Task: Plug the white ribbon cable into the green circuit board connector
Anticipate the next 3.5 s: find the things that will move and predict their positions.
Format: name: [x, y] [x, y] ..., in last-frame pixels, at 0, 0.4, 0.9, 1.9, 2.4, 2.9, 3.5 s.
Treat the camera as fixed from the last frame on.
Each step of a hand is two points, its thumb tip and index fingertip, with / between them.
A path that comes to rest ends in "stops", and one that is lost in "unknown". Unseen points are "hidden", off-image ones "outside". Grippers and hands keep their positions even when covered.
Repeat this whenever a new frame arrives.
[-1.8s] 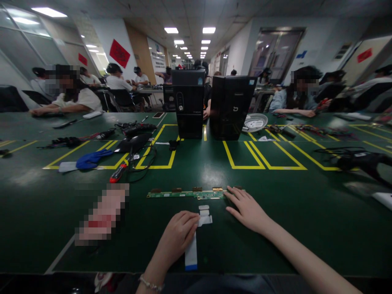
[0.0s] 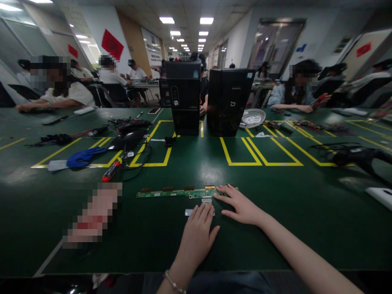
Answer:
white ribbon cable with blue end: [207, 204] [207, 203] [208, 202] [210, 207] [211, 206] [211, 208] [195, 221]
left hand: [217, 224]/[215, 209] [216, 224]/[213, 207] [219, 226]/[212, 206] [213, 225]/[213, 206] [212, 225]/[213, 205] [211, 226]/[215, 206] [174, 217]/[179, 206]

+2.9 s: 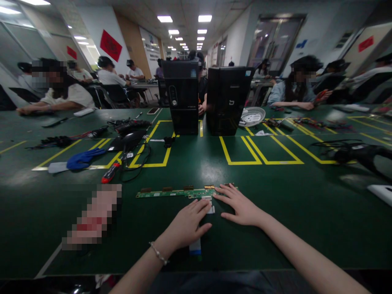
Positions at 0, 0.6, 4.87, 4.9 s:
white ribbon cable with blue end: [211, 207] [195, 221] [318, 188] [318, 188]
long green circuit board: [187, 193] [186, 194] [326, 181] [326, 181]
left hand: [211, 226]/[214, 205] [173, 217]/[178, 206] [172, 217]/[177, 216] [172, 218]/[178, 216]
right hand: [222, 216]/[213, 196] [221, 209]/[213, 194] [333, 198]/[342, 198] [333, 198]/[342, 199]

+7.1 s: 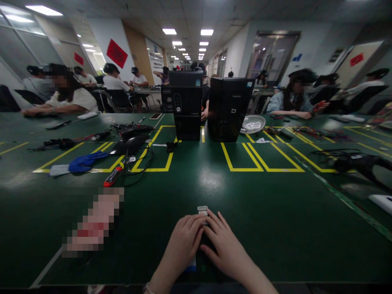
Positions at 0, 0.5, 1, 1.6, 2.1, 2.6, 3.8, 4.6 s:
white ribbon cable with blue end: [203, 213] [206, 220] stops
long green circuit board: [336, 193] [336, 193] [335, 191] [319, 189] [304, 201] [295, 198] [195, 198] [197, 197]
right hand: [205, 247]/[197, 225] [240, 221]/[235, 207] [333, 201]/[345, 200] [326, 208]/[337, 205] [328, 229]/[329, 216] [326, 221]/[333, 215] [223, 211]/[226, 195] [227, 212]/[220, 200]

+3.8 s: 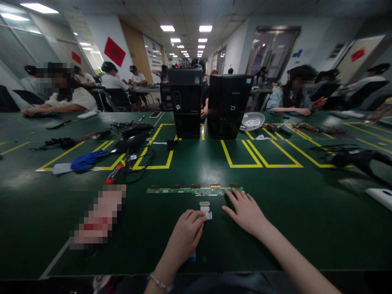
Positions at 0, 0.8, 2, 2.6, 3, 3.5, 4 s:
white ribbon cable with blue end: [207, 214] [208, 214] [213, 203] stops
left hand: [201, 225]/[211, 219] [202, 224]/[211, 218] [218, 222]/[218, 206] unknown
right hand: [223, 206]/[226, 190] [227, 207]/[220, 195] stops

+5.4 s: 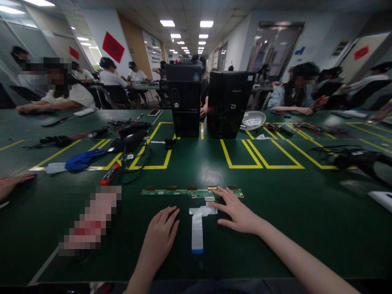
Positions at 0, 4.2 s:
long green circuit board: [192, 193] [336, 190]

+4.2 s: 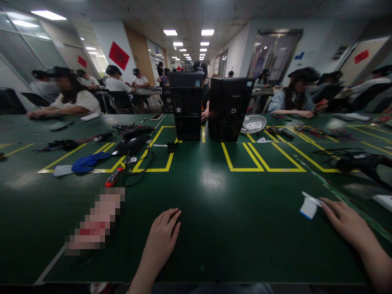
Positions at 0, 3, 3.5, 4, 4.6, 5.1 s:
long green circuit board: [336, 193] hidden hidden hidden [296, 190] [242, 188]
left hand: [177, 223]/[181, 212] [184, 232]/[192, 225] stops

